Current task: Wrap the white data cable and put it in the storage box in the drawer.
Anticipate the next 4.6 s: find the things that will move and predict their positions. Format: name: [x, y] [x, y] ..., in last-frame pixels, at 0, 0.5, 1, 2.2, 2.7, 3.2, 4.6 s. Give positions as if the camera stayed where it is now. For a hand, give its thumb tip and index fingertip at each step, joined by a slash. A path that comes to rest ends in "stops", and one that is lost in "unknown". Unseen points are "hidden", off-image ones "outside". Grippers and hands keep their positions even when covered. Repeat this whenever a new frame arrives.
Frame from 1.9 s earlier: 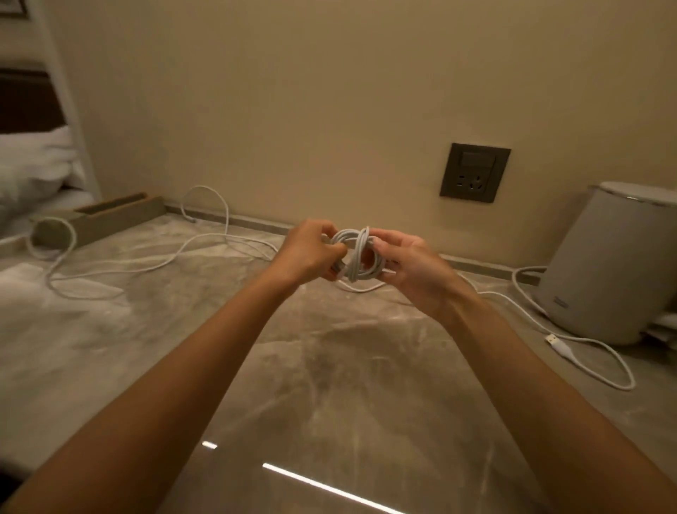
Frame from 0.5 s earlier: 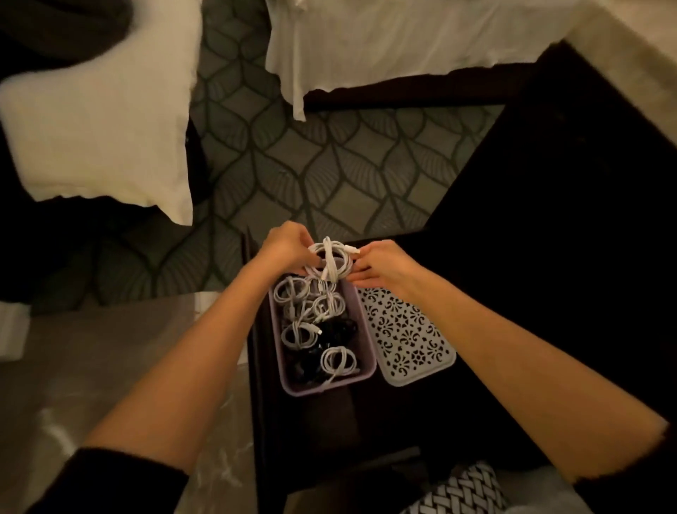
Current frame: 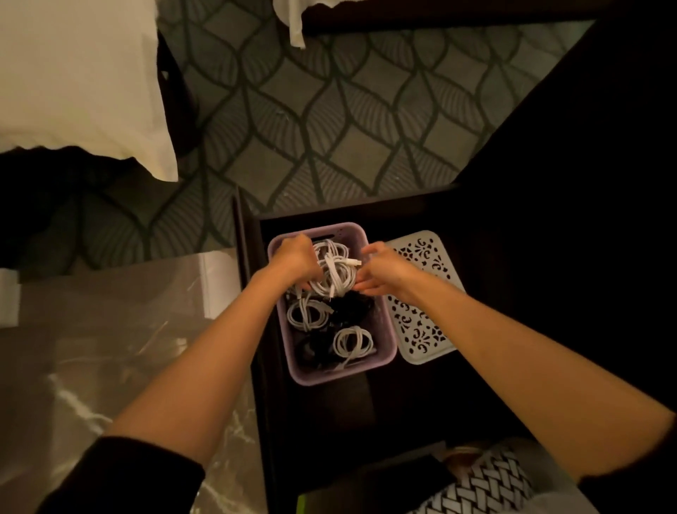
coiled white data cable: [333, 273] [316, 326] [318, 351] [329, 365] hidden hidden hidden
left hand: [323, 280]/[316, 273] [301, 330]/[300, 313] [304, 337]/[307, 312] [410, 197]/[408, 197] unknown
right hand: [366, 269]/[357, 258] [337, 311]/[325, 308] [344, 330]/[330, 329] [461, 229]/[441, 213] unknown

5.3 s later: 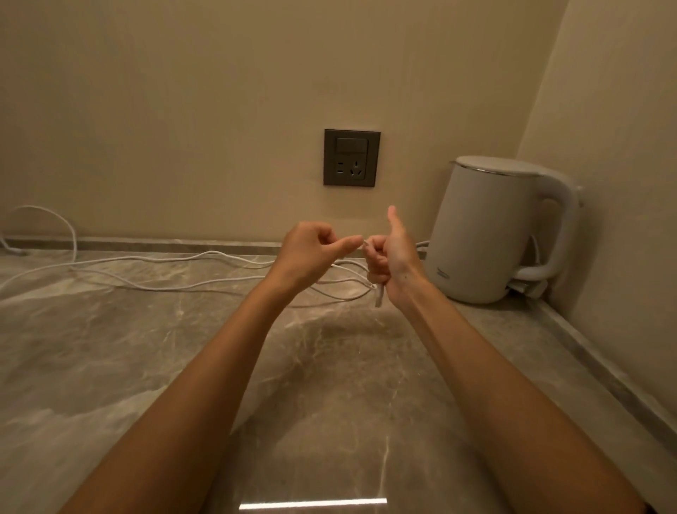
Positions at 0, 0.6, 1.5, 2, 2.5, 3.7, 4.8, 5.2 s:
white USB data cable: [217, 253] [216, 248] [216, 269] [207, 268] [265, 247] [248, 278] [357, 266] [351, 248]
left hand: [361, 235]/[342, 251] [335, 218]/[323, 234] [366, 250]/[352, 274] [348, 206]/[339, 237] [374, 255]/[374, 286] [353, 234]/[358, 251] [359, 234]/[351, 256] [345, 217]/[346, 241]
right hand: [388, 206]/[370, 253] [370, 198]/[363, 245] [401, 211]/[378, 248] [371, 206]/[368, 281] [447, 182]/[399, 195] [405, 187]/[383, 244] [374, 204]/[342, 272] [386, 197]/[363, 258]

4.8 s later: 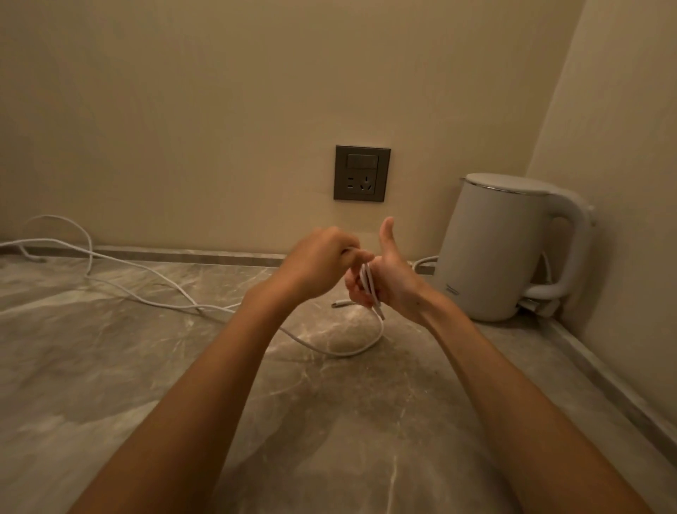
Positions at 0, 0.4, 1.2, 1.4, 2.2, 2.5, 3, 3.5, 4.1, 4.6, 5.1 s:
white USB data cable: [365, 280] [360, 262] [383, 259] [374, 270] [361, 243] [391, 248] [375, 280] [369, 263] [392, 256] [369, 279] [362, 272]
left hand: [369, 249]/[360, 270] [355, 232]/[356, 256] [374, 297]/[360, 318] [362, 284]/[350, 301] [343, 258]/[352, 273] [368, 294]/[359, 315] [369, 271]/[353, 293] [345, 247]/[334, 276] [370, 318]/[355, 336] [354, 277]/[341, 298] [360, 245]/[354, 270]
right hand: [384, 219]/[351, 286] [396, 213]/[373, 274] [420, 215]/[369, 245] [398, 219]/[352, 270] [421, 205]/[390, 247] [442, 207]/[392, 228] [386, 226]/[353, 295] [401, 212]/[384, 276] [440, 213]/[389, 236] [382, 223]/[350, 294] [378, 215]/[381, 283]

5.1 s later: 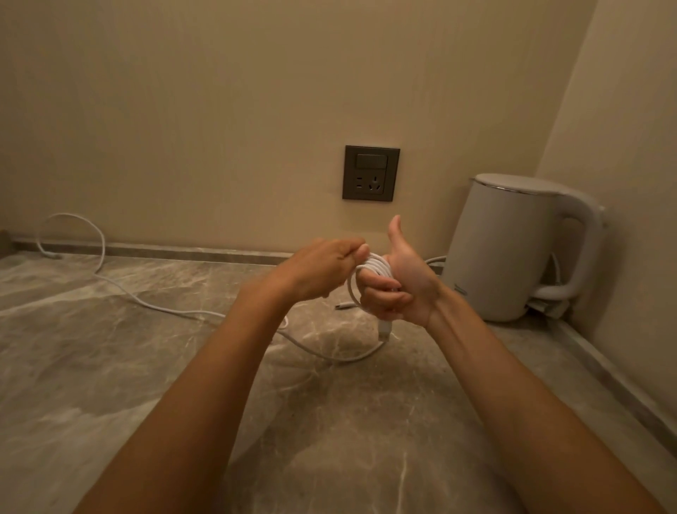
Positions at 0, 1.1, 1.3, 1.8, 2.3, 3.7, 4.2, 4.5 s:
white USB data cable: [372, 271] [373, 287] [371, 268] [334, 242] [350, 252] [354, 298] [367, 261] [381, 247]
left hand: [370, 244]/[364, 269] [388, 243]/[380, 264] [372, 232]/[365, 259] [326, 202]/[327, 236] [344, 210]/[338, 231] [341, 256]/[330, 274] [359, 233]/[356, 262] [376, 254]/[373, 280]
right hand: [388, 214]/[392, 282] [419, 228]/[381, 263] [403, 230]/[371, 250] [349, 230]/[333, 243] [367, 235]/[352, 253] [346, 276]/[348, 287] [375, 247]/[370, 262] [393, 235]/[387, 238]

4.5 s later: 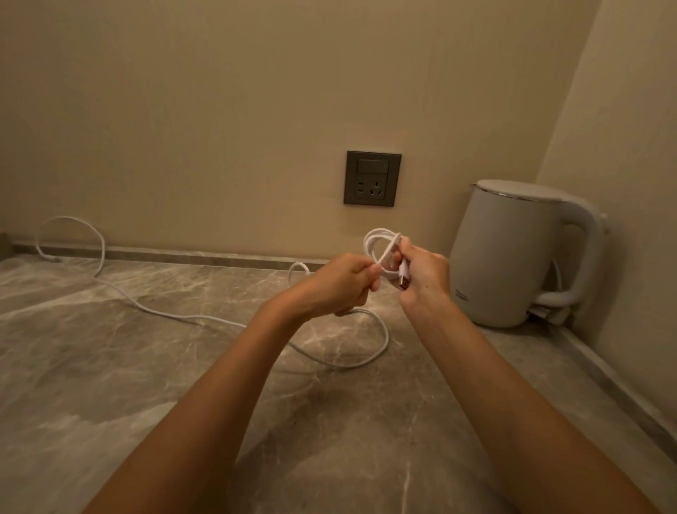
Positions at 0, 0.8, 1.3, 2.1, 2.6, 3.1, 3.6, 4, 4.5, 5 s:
white USB data cable: [383, 252] [374, 249] [346, 301] [389, 237] [383, 251] [377, 253] [372, 265] [364, 264] [369, 267] [370, 266]
left hand: [378, 260]/[376, 286] [350, 272]/[342, 291] [338, 252]/[332, 270] [371, 262]/[372, 288] [366, 264]/[363, 250] [369, 248]/[370, 259] [366, 249]/[367, 268] [359, 241]/[365, 262] [364, 247]/[360, 246] [364, 269]/[358, 265]
right hand: [394, 240]/[389, 243] [386, 235]/[381, 235] [343, 281]/[343, 294] [401, 228]/[399, 228] [381, 246]/[366, 246] [359, 264]/[356, 261] [354, 273]/[348, 272] [371, 257]/[345, 267] [368, 236]/[335, 240] [370, 241]/[354, 259]

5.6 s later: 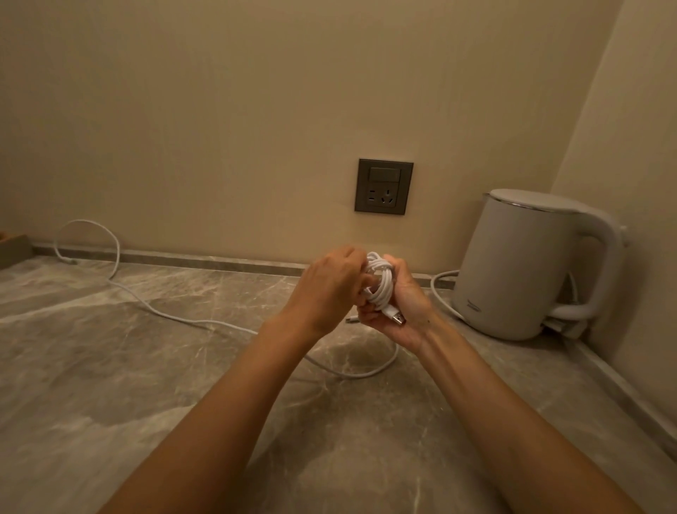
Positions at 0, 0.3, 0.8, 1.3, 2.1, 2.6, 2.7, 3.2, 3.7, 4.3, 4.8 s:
white USB data cable: [379, 281] [375, 288] [370, 285] [369, 287] [358, 274] [360, 265] [362, 268] [353, 276] [337, 279] outside hidden
left hand: [374, 269]/[366, 262] [368, 273]/[364, 271] [367, 274]/[361, 269] [352, 269]/[356, 285] [324, 253]/[328, 276] [328, 248]/[336, 278] [327, 241]/[340, 263] [336, 254]/[338, 254] [327, 271]/[323, 269] outside unknown
right hand: [375, 255]/[364, 273] [368, 261]/[360, 280] [363, 261]/[350, 280] [364, 264]/[350, 282] [357, 253]/[353, 278] [363, 241]/[340, 268] [364, 242]/[339, 270] [369, 248]/[339, 276] [343, 276]/[344, 276] outside unknown

